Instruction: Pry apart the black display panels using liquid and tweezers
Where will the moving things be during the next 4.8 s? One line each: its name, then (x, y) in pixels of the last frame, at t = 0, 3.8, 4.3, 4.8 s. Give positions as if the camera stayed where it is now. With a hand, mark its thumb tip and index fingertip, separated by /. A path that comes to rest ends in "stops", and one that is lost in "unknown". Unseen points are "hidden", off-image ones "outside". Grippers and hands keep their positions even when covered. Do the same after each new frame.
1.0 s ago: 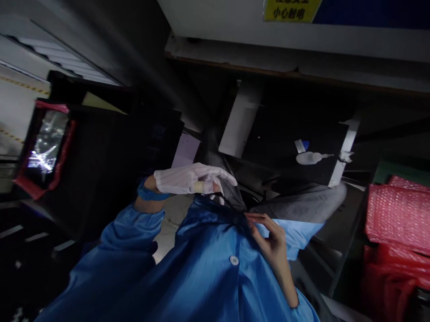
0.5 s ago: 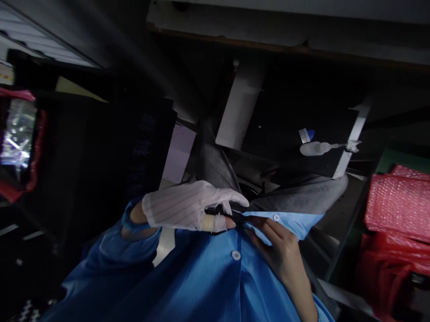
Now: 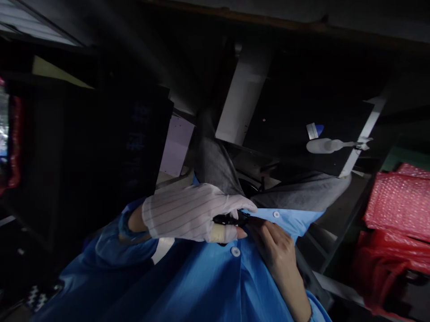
translucent squeeze bottle with nozzle: (325, 146) (266, 221) (332, 179) (341, 134)
black display panel: (236, 220) hidden hidden (211, 173)
right hand: (254, 225)/(249, 233) (263, 222)/(268, 220) (313, 181)/(334, 185) (321, 145)/(356, 144)

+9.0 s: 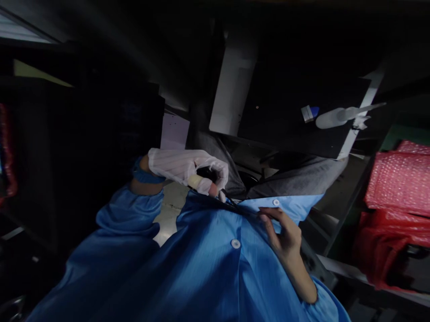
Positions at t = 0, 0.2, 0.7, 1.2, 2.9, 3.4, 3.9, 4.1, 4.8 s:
black display panel: (227, 199) (228, 201) (229, 198) (225, 194) (221, 192) (260, 208) (267, 223) (263, 222) (252, 220)
left hand: (234, 190)/(209, 186) (231, 197)/(213, 193) (227, 191)/(213, 188) (227, 174)/(207, 175) (203, 149)/(187, 156) (222, 199)/(228, 195) (252, 225)/(248, 219) (251, 219)/(241, 218) (253, 211)/(242, 215)
right hand: (260, 216)/(255, 212) (240, 212)/(234, 208) (241, 203)/(234, 204) (248, 209)/(241, 205) (261, 220)/(253, 202) (289, 222)/(289, 214) (279, 233)/(276, 222) (278, 231)/(272, 219) (266, 228)/(263, 216)

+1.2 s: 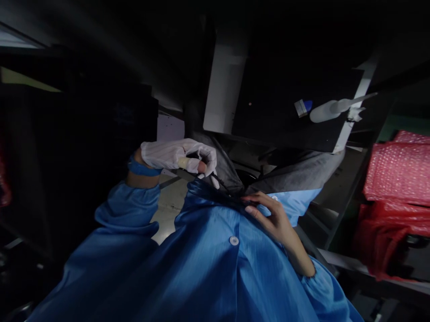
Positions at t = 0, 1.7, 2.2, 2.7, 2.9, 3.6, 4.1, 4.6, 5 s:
black display panel: (220, 192) (216, 190) (256, 205) (264, 220) (260, 219) (250, 217) (250, 217) (252, 215) (255, 208)
thin clear plastic prying sheet: hidden hidden hidden hidden hidden hidden (266, 208) (278, 177) (274, 153)
left hand: (219, 172)/(202, 174) (192, 148)/(180, 156) (218, 197)/(224, 193) (249, 222)/(245, 217) (249, 217)/(237, 216) (250, 208)/(240, 213) (245, 205)/(239, 214) (246, 200)/(248, 208) (245, 201)/(249, 204)
right hand: (245, 206)/(239, 203) (257, 217)/(251, 199) (285, 218)/(286, 210) (275, 229)/(274, 218) (274, 227)/(269, 215) (263, 225)/(261, 212) (263, 220)/(260, 209) (302, 187)/(279, 170) (248, 131)/(270, 104)

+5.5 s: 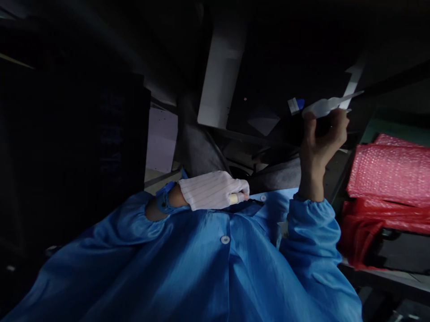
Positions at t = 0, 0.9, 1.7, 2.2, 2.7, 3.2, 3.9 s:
translucent squeeze bottle with nozzle: (320, 108) (306, 233) (304, 231) (305, 232) (293, 233) (277, 229) (267, 226)
black display panel: (242, 207) (236, 201) (235, 202) (235, 202) (234, 201) (230, 199) (227, 196)
left hand: (237, 193)/(241, 201) (237, 185)/(240, 191) (237, 186)/(243, 192) (236, 185)/(242, 191) (236, 182)/(238, 190) (238, 182)/(238, 187) (234, 176)/(233, 184)
right hand: (305, 111)/(318, 111) (301, 228)/(296, 229) (296, 223)/(293, 226) (294, 224)/(294, 225) (280, 225)/(282, 228) (270, 224)/(273, 230) (263, 223)/(265, 232)

